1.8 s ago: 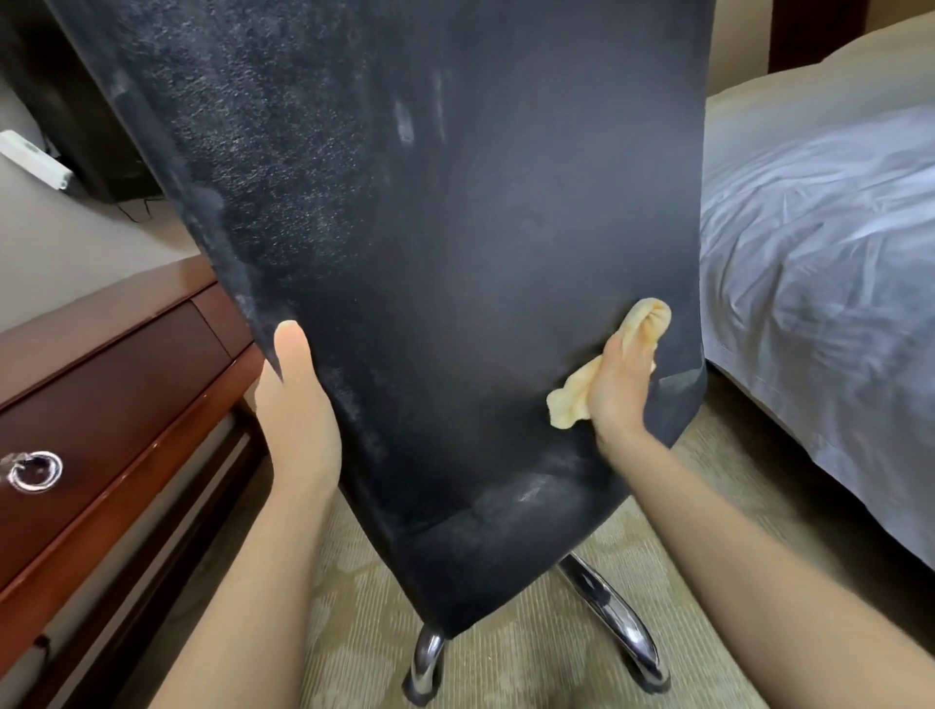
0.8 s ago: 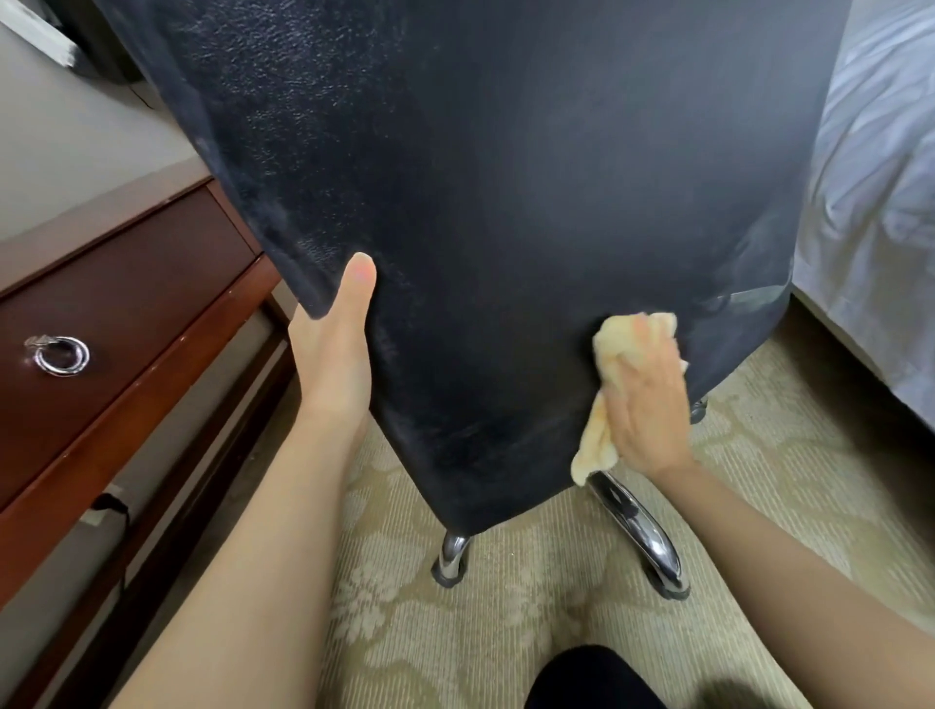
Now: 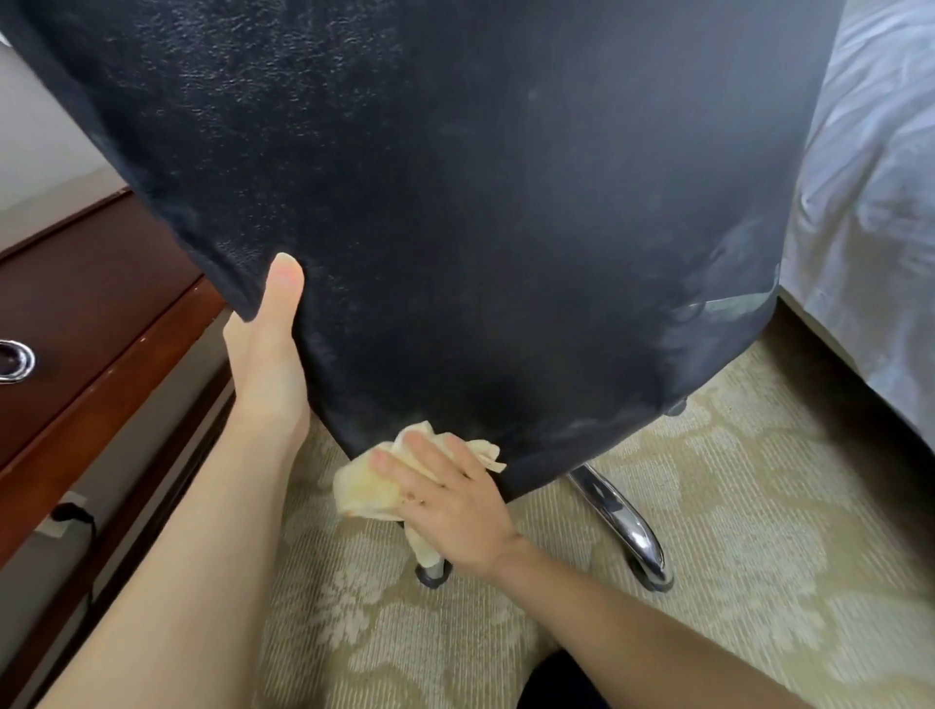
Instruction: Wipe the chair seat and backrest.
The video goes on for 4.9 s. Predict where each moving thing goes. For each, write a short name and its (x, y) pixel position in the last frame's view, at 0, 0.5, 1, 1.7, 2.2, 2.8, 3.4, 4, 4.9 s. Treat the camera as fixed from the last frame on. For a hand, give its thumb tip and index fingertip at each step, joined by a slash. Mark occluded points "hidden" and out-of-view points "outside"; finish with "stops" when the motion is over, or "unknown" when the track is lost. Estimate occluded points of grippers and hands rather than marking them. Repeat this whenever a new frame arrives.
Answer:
yellow cleaning cloth: (397, 479) (538, 382) (764, 289) (561, 329) (759, 352) (747, 97) (702, 336) (632, 237) (653, 386)
right hand: (403, 494)/(382, 486) (546, 386)/(516, 372) (818, 235)/(757, 261) (571, 336)/(535, 316) (750, 336)/(762, 329) (778, 54)/(842, 20) (700, 324)/(752, 300) (618, 229)/(662, 181) (643, 372)/(683, 352)

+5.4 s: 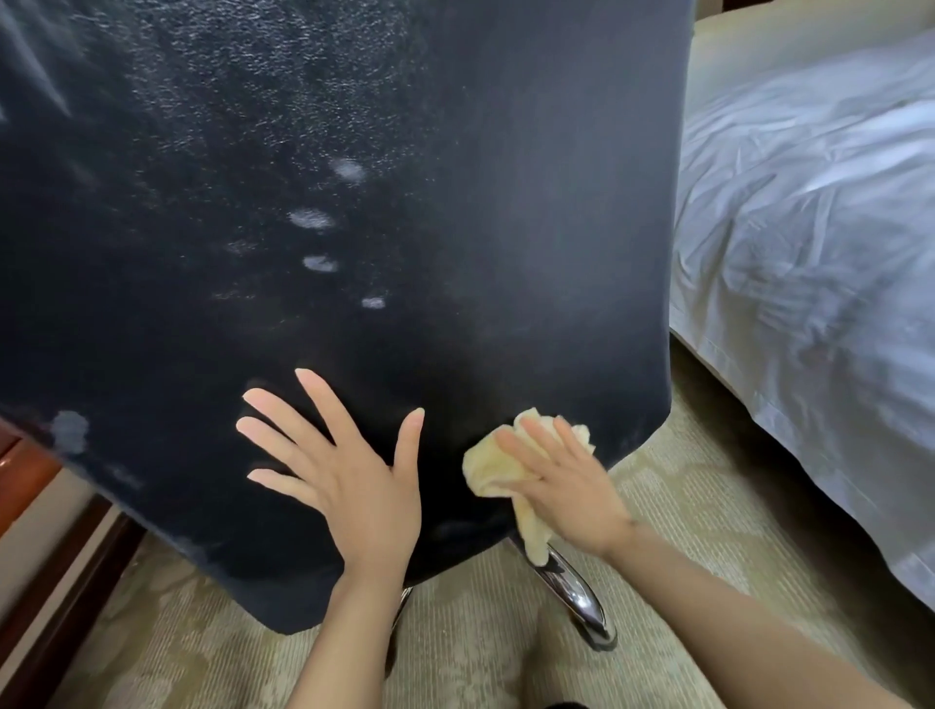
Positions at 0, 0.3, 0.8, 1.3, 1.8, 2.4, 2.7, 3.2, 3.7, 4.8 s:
yellow cleaning cloth: (511, 465) (617, 374) (627, 154) (478, 417) (608, 394) (535, 208) (423, 332) (597, 423) (616, 428) (340, 490)
black leather swivel chair: (368, 298) (368, 298) (368, 298) (368, 298) (368, 298) (368, 298) (368, 298) (368, 298) (351, 289) (339, 292)
left hand: (413, 402)/(298, 366) (417, 400)/(300, 366) (421, 403)/(303, 364) (414, 403)/(292, 372) (417, 405)/(294, 370) (417, 402)/(301, 370) (388, 424)/(294, 378) (261, 447)/(160, 411) (233, 452)/(42, 444) (233, 471)/(76, 444)
right hand: (540, 506)/(495, 482) (608, 364)/(611, 335) (632, 129)/(682, 81) (478, 434)/(455, 428) (597, 385)/(612, 353) (506, 225)/(539, 154) (433, 368)/(392, 348) (592, 412)/(592, 391) (619, 409)/(615, 407) (355, 502)/(313, 487)

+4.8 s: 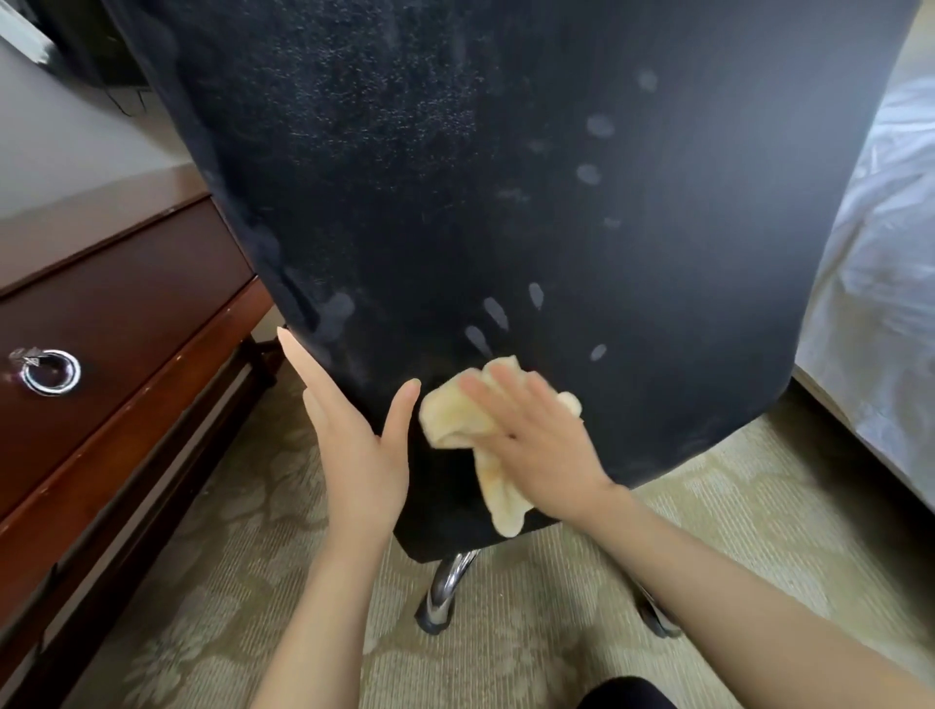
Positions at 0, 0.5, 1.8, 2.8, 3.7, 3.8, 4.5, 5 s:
yellow cleaning cloth: (479, 421) (640, 222) (675, 141) (614, 347) (509, 525) (525, 534) (306, 238) (395, 471)
black leather swivel chair: (519, 227) (531, 217) (529, 212) (529, 214) (538, 206) (543, 207) (535, 198) (517, 224)
left hand: (410, 379)/(290, 332) (422, 386)/(306, 335) (412, 384)/(294, 333) (411, 383)/(298, 334) (348, 399)/(369, 396) (345, 407)/(370, 405) (297, 420)/(363, 407) (298, 467)/(377, 462)
right hand: (490, 434)/(456, 414) (621, 206)/(677, 131) (680, 117)/(718, 54) (622, 348)/(576, 348) (547, 510)/(508, 521) (565, 530)/(542, 540) (311, 230)/(198, 229) (427, 489)/(380, 474)

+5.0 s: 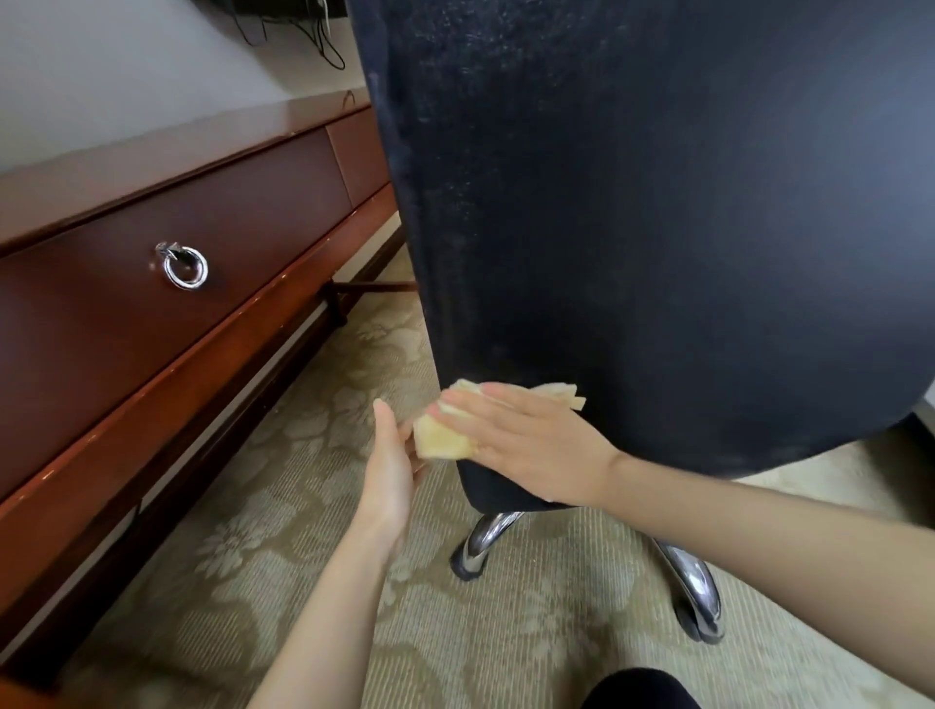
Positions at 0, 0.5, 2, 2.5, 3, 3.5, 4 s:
yellow cleaning cloth: (467, 420) (486, 491) (554, 501) (692, 458) (840, 412) (919, 329) (810, 472)
black leather swivel chair: (643, 183) (637, 199) (655, 230) (645, 226) (630, 226) (698, 206) (723, 218)
left hand: (382, 396)/(453, 407) (460, 411)/(478, 410) (523, 400)/(446, 397) (520, 398)/(448, 399) (484, 388)/(417, 382) (661, 383)/(601, 324) (796, 352)/(777, 268)
right hand: (496, 443)/(453, 419) (522, 513)/(487, 499) (550, 481)/(545, 488) unknown

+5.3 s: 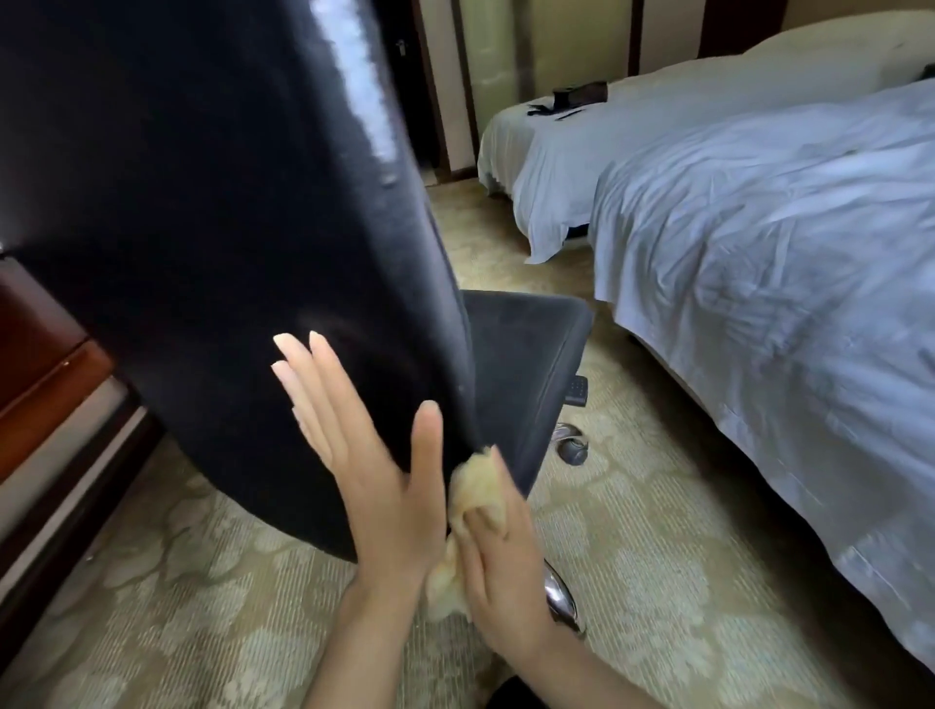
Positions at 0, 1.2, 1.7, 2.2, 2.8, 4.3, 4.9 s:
yellow cleaning cloth: (470, 519) (335, 510) (527, 442) (551, 445) (396, 527) outside outside
black leather swivel chair: (351, 314) (272, 388) (276, 392) (281, 396) (284, 374) hidden outside
left hand: (427, 393)/(306, 339) (145, 407)/(60, 377) unknown
right hand: (464, 520)/(445, 493) (306, 566)/(282, 543) (521, 441)/(513, 413) (556, 425)/(588, 432) (387, 473)/(389, 458) unknown

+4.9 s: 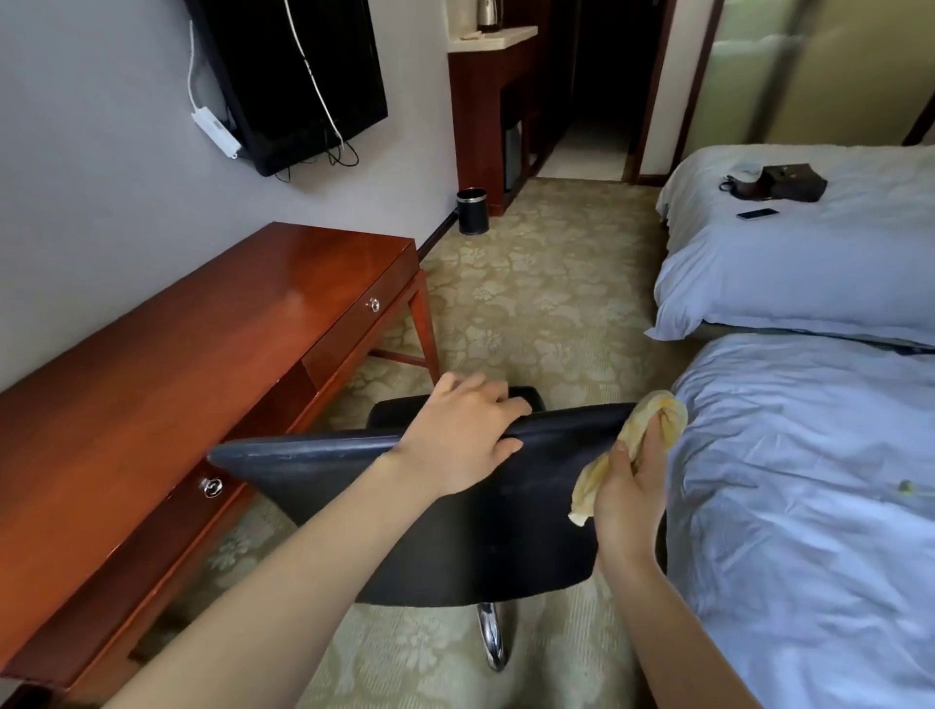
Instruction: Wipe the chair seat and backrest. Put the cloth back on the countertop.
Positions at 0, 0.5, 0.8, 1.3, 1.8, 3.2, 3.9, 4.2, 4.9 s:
yellow cleaning cloth: (628, 446) (669, 352) (667, 320) (644, 285) (627, 253) (574, 105) (548, 93) (528, 96) (505, 83)
black leather swivel chair: (467, 504) (522, 457) (570, 415) (610, 351) (622, 300) hidden hidden hidden hidden
left hand: (527, 427)/(539, 389) (625, 397)/(623, 368) (652, 371)/(639, 337) (671, 320)/(652, 290) (669, 288)/(641, 281) (557, 105)/(562, 98) (535, 86)/(537, 84) (522, 80)/(525, 85) (501, 72)/(502, 78)
right hand: (622, 440)/(654, 405) (684, 368)/(650, 343) (680, 320)/(645, 322) (644, 281)/(615, 297) (600, 254)/(595, 235) (588, 99)/(588, 96) (548, 85)/(550, 82) (540, 70)/(538, 69) (507, 68)/(505, 76)

